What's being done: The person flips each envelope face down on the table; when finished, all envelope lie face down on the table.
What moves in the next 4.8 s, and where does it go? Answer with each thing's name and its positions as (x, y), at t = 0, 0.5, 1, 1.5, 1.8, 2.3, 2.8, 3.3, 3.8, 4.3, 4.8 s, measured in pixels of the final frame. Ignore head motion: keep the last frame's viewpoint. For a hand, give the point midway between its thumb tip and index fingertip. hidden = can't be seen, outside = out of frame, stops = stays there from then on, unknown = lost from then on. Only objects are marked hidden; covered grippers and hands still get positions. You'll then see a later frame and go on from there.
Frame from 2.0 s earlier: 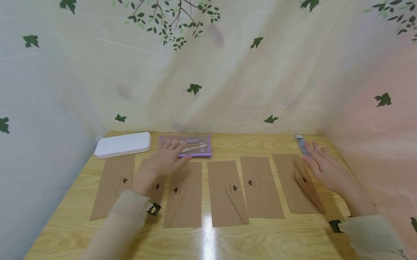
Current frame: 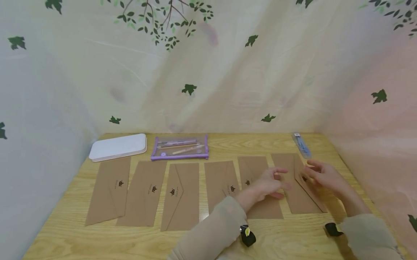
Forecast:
left hand: (291, 179) (294, 178) (294, 178) (294, 180) (294, 180) (293, 180) (296, 182) (300, 181) (301, 176) stops

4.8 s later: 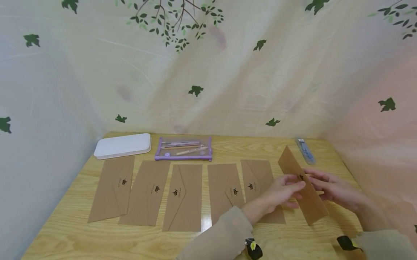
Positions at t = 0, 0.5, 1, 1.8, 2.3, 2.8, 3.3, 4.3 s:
left hand: (304, 180) (301, 182) (297, 189) (295, 192) (297, 191) (299, 194) (292, 186) (249, 181)
right hand: (305, 175) (301, 178) (305, 179) (312, 177) (311, 176) (311, 175) (303, 174) (277, 170)

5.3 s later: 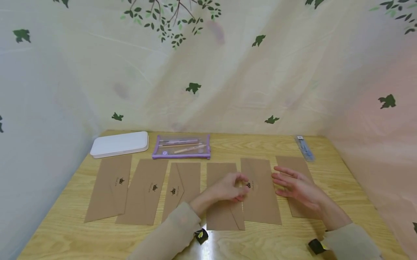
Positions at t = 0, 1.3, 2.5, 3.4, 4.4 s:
left hand: (250, 186) (250, 185) (256, 184) (258, 181) (256, 181)
right hand: (278, 172) (279, 169) (275, 170) (268, 174) (263, 174)

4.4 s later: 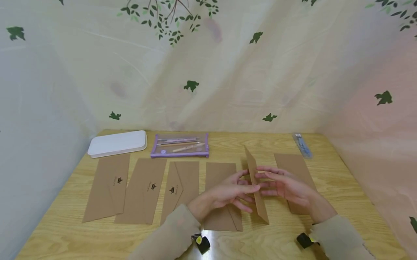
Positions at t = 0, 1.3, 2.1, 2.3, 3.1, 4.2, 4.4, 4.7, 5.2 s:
left hand: (255, 178) (246, 180) (244, 181) (236, 180) (213, 183) (216, 184) stops
right hand: (261, 172) (267, 169) (266, 172) (259, 173) (240, 179) (241, 179) (241, 178) (241, 178) (244, 174)

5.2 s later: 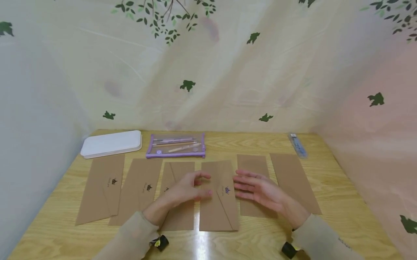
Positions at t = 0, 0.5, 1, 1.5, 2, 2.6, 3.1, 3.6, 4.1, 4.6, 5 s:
left hand: (213, 184) (215, 185) (216, 185) (218, 179) (221, 173) (215, 178) (205, 179) (202, 180) (204, 184) (194, 178) (173, 174)
right hand: (241, 175) (237, 174) (235, 174) (232, 171) (226, 173) (223, 177) (223, 178) (226, 178) (227, 177) (218, 174) (201, 172)

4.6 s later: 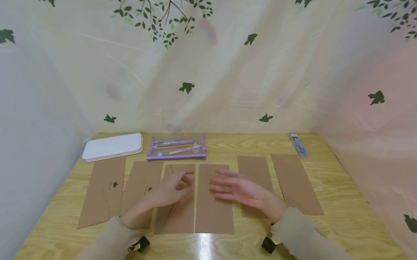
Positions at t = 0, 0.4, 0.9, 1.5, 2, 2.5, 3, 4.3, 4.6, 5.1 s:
left hand: (194, 180) (174, 176) (167, 183) (166, 183) (166, 184) (166, 183) (168, 184) (178, 176) stops
right hand: (219, 175) (201, 174) (195, 180) (196, 180) (198, 180) (197, 179) (196, 178) (189, 173) (188, 173) (185, 172)

